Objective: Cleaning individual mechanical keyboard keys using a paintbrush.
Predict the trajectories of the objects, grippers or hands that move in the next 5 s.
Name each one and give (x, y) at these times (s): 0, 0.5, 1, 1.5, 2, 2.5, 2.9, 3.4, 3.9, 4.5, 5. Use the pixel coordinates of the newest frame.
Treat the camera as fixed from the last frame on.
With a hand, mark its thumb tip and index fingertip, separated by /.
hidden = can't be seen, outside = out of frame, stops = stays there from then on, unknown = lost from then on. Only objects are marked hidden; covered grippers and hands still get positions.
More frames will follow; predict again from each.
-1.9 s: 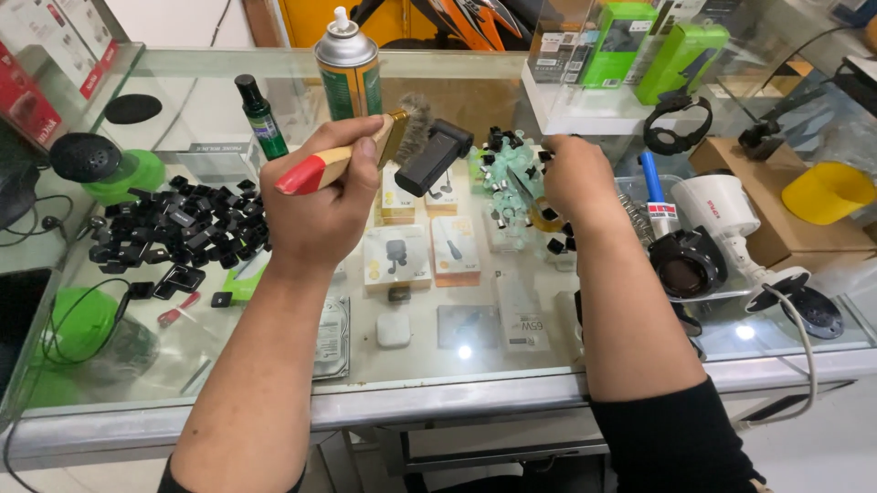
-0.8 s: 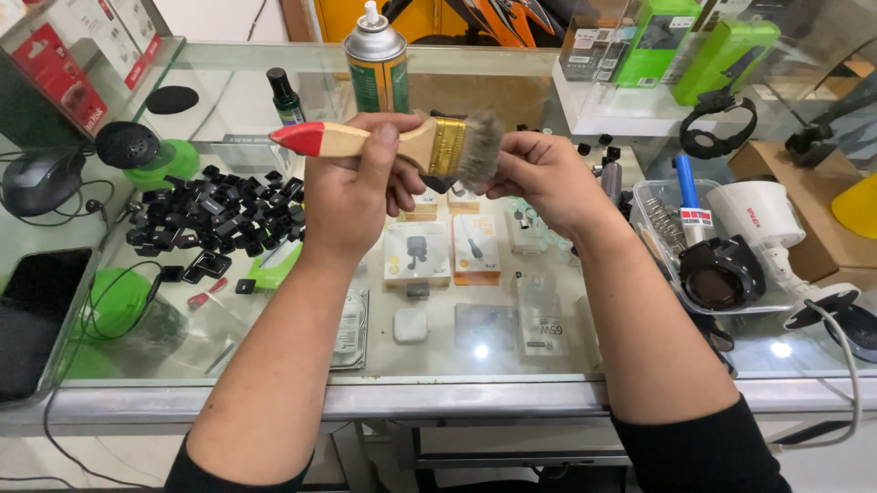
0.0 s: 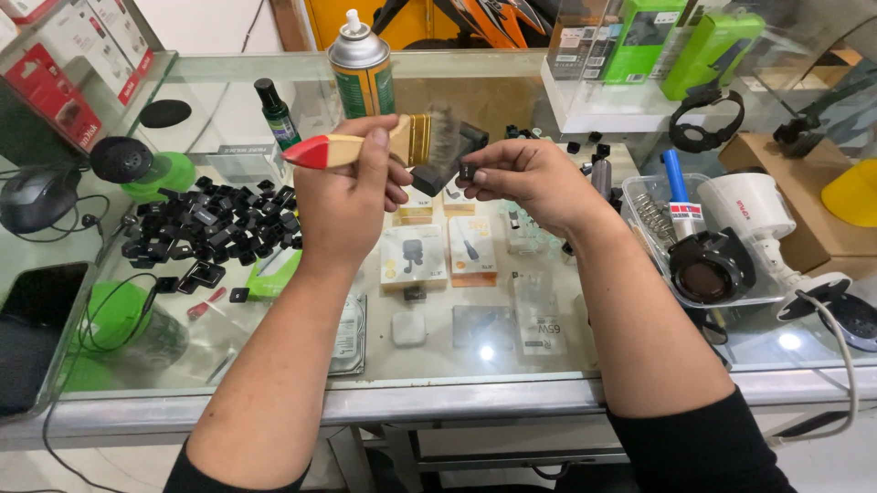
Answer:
wooden paintbrush with red tip: (375, 145) (399, 154) (386, 163) (437, 174) (415, 193) (390, 164) (394, 161) (400, 166) (387, 161) (383, 148) (391, 153)
black keycap: (467, 173) (468, 174) (473, 172) (491, 165) (497, 135) (473, 152) hidden hidden hidden (482, 145) (491, 137)
left hand: (376, 135)/(400, 128) (404, 150)/(425, 144) (402, 163)/(415, 150) (441, 187)/(463, 151) (421, 187)/(436, 176) (386, 151)/(406, 144) (386, 150)/(407, 138) (387, 150)/(409, 134) (382, 149)/(402, 129) (377, 145)/(391, 115) (384, 149)/(398, 124)
right hand: (476, 178)/(466, 163) (474, 179)/(469, 170) (478, 179)/(469, 168) (489, 157)/(484, 147) (499, 145)/(489, 124) (487, 167)/(496, 87) (488, 161)/(484, 91) (489, 151)/(479, 135) (483, 162)/(474, 151) (498, 149)/(490, 127) (506, 139)/(489, 121)

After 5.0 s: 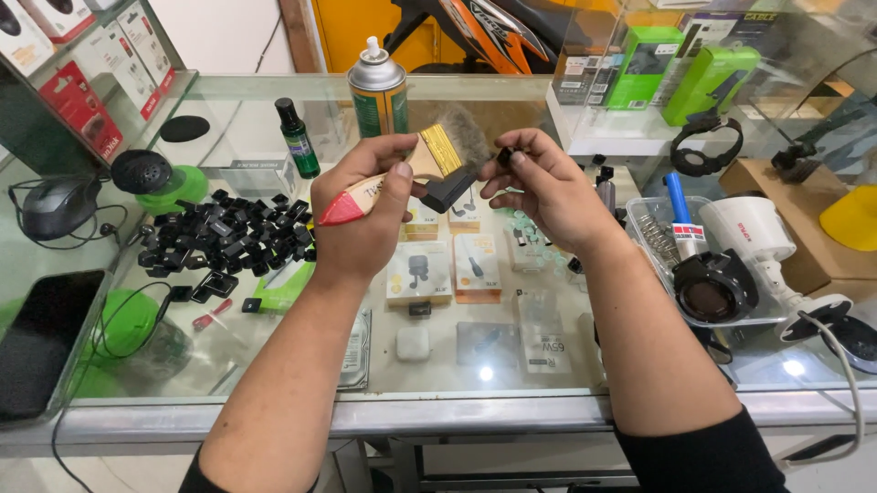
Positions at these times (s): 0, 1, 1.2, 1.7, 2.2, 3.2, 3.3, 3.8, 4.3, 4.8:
wooden paintbrush with red tip: (408, 170) (392, 193) (395, 193) (361, 184) (376, 183) (381, 186) (382, 184) (407, 213) (433, 219) (438, 207)
black keycap: (504, 157) (491, 172) (479, 179) (379, 258) stops
black keycap: hidden hidden hidden hidden hidden (520, 189) (513, 191) (482, 194) (492, 183) hidden
left hand: (402, 166)/(416, 143) (404, 181)/(422, 171) (400, 181)/(419, 173) (362, 169)/(379, 167) (377, 173)/(396, 172) (385, 176)/(405, 172) (386, 177)/(405, 174) (417, 198)/(433, 194) (443, 206)/(458, 200) (437, 204)/(453, 200)
right hand: (515, 160)/(500, 142) (500, 171)/(476, 164) (487, 182)/(467, 171) (478, 209)/(454, 186) (590, 207)/(591, 208) (526, 203)/(516, 163) (519, 203)/(510, 168) (491, 203)/(492, 143) (501, 189)/(510, 130) (497, 193)/(511, 123)

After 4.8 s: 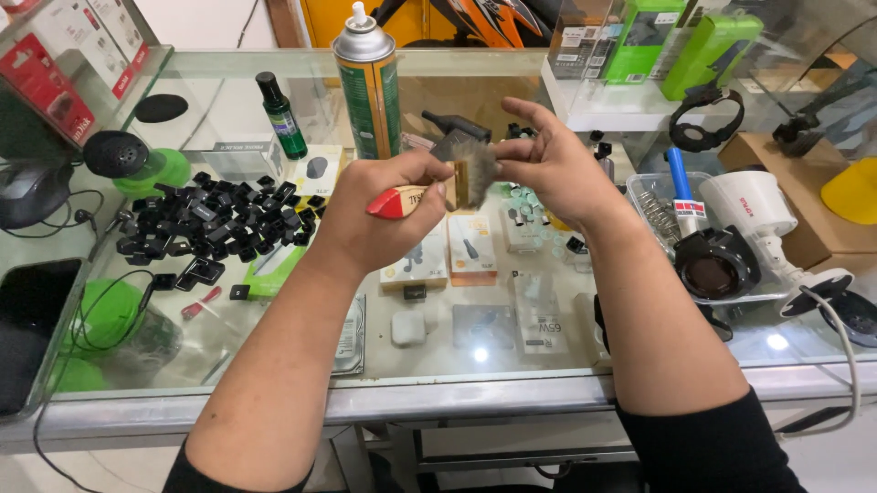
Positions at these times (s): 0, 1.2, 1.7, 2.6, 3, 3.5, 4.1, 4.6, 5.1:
wooden paintbrush with red tip: (433, 188) (415, 161) (407, 168) (405, 159) (414, 190) (405, 166) (390, 158) stops
black keycap: hidden (500, 156) (493, 168) (480, 191) (482, 187) (483, 181) (486, 175) (422, 228) (395, 243)
left hand: (431, 184)/(448, 180) (419, 155)/(435, 140) (412, 158)/(432, 147) (405, 145)/(429, 150) (410, 157)/(433, 161) (395, 142)/(420, 146) (388, 143)/(411, 145) (382, 134)/(398, 130) (385, 137)/(403, 131)
right hand: (493, 172)/(507, 99) (498, 158)/(487, 139) (498, 175)/(493, 116) (494, 197)/(477, 136) (496, 194)/(472, 146) (486, 201)/(475, 140) (487, 185)/(482, 126) (423, 236)/(412, 227) (585, 170)/(580, 160)

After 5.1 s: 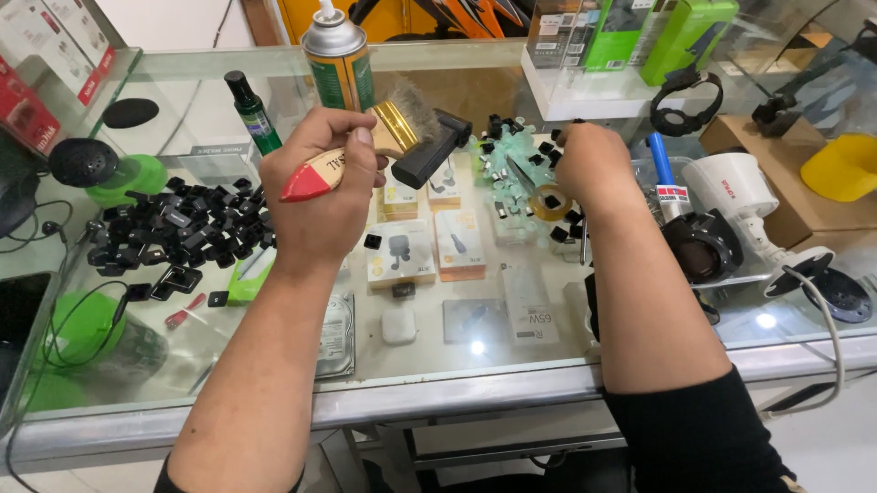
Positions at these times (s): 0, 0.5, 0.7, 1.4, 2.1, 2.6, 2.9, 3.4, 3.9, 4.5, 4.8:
wooden paintbrush with red tip: (363, 148) (370, 151) (377, 173) (403, 195) (384, 139) (399, 149) (430, 168) (426, 189) (416, 148) (400, 154) (404, 194)
black keycap: hidden (554, 135) hidden hidden (464, 162) (471, 150) (472, 146) (480, 146) (473, 135) (464, 153) (471, 150)
left hand: (355, 132)/(374, 126) (367, 139)/(385, 133) (379, 150)/(402, 151) (403, 181)/(420, 178) (401, 147)/(409, 120) (399, 161)/(404, 143) (432, 180)/(451, 154) (442, 186)/(451, 179) (434, 163)/(443, 143) (401, 152)/(411, 135) (417, 180)/(423, 182)
right hand: (567, 159)/(562, 149) (558, 148)/(557, 137) (484, 174)/(464, 158) (469, 180)/(453, 174) (468, 174)/(451, 156) (479, 151)/(459, 148) (480, 148)/(465, 147) (476, 147)/(463, 138) (484, 142)/(473, 139) (465, 170)/(460, 156) (472, 166)/(468, 154)

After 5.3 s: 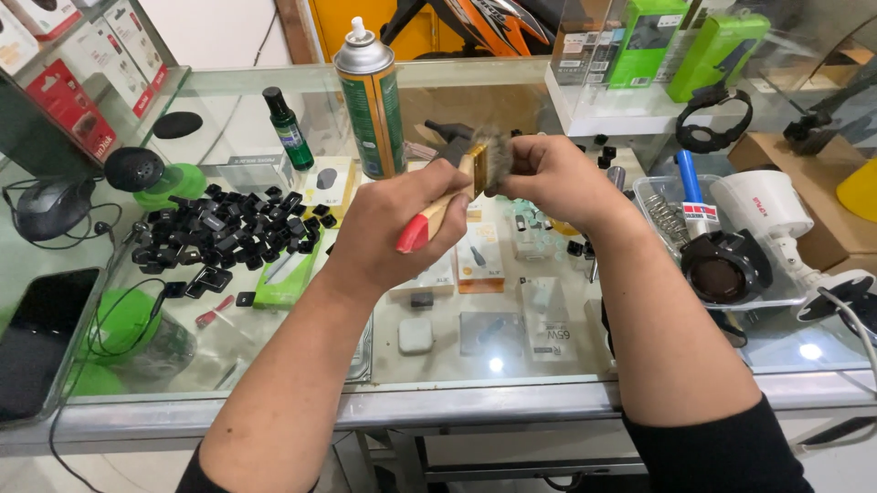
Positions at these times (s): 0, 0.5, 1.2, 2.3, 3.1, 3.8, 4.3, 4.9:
wooden paintbrush with red tip: (451, 194) (447, 192) (383, 160) (396, 165) (409, 170) (433, 189) (439, 194) (433, 189)
black keycap: hidden hidden hidden (567, 158) (488, 161) hidden hidden hidden
left hand: (461, 195)/(463, 193) (451, 193)/(459, 184) (394, 158)/(402, 156) (400, 158)/(409, 155) (427, 171)/(434, 157) (431, 180)/(443, 172) (435, 185)/(446, 173) (431, 176)/(441, 166)
right hand: (484, 187)/(478, 172) (493, 182)/(488, 171) (458, 220)/(454, 212) (566, 166)/(562, 151) (501, 161)/(485, 153) (490, 169)/(473, 158) (500, 164)/(486, 155) (502, 158)/(488, 150)

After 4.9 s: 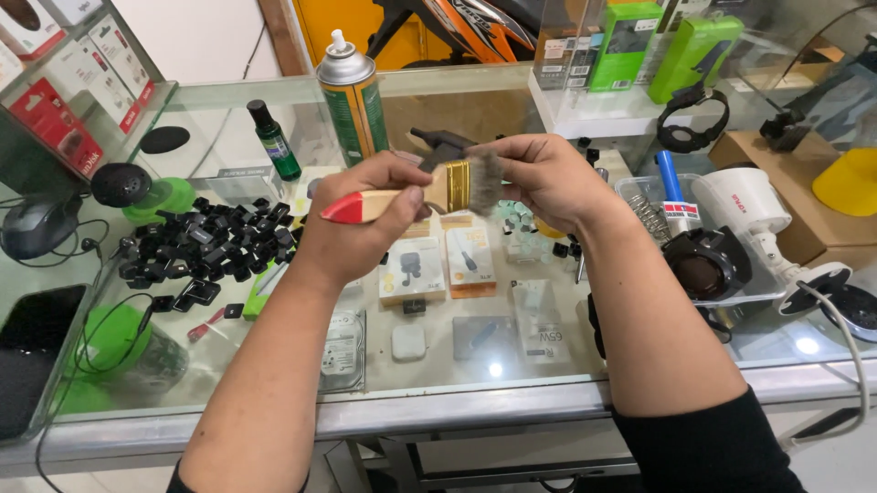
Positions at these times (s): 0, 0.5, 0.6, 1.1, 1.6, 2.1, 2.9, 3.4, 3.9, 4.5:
wooden paintbrush with red tip: (414, 197) (407, 190) (373, 161) (390, 175) (403, 189) (375, 168) (397, 181) (398, 173) (388, 173) (396, 167)
left hand: (411, 184)/(421, 174) (397, 173)/(411, 168) (380, 162)/(395, 156) (390, 166)/(401, 162) (396, 177)/(407, 172) (373, 162)/(386, 157) (391, 172)/(403, 162) (408, 178)/(411, 160) (399, 170)/(404, 157) (397, 171)/(403, 158)
right hand: (484, 163)/(470, 156) (483, 173)/(482, 170) (479, 176)/(477, 171) (476, 182)/(476, 133) (479, 189)/(474, 146) (478, 183)/(470, 154) (475, 188)/(465, 172) (478, 179)/(465, 162) (474, 180)/(470, 163) (466, 193)/(464, 172)

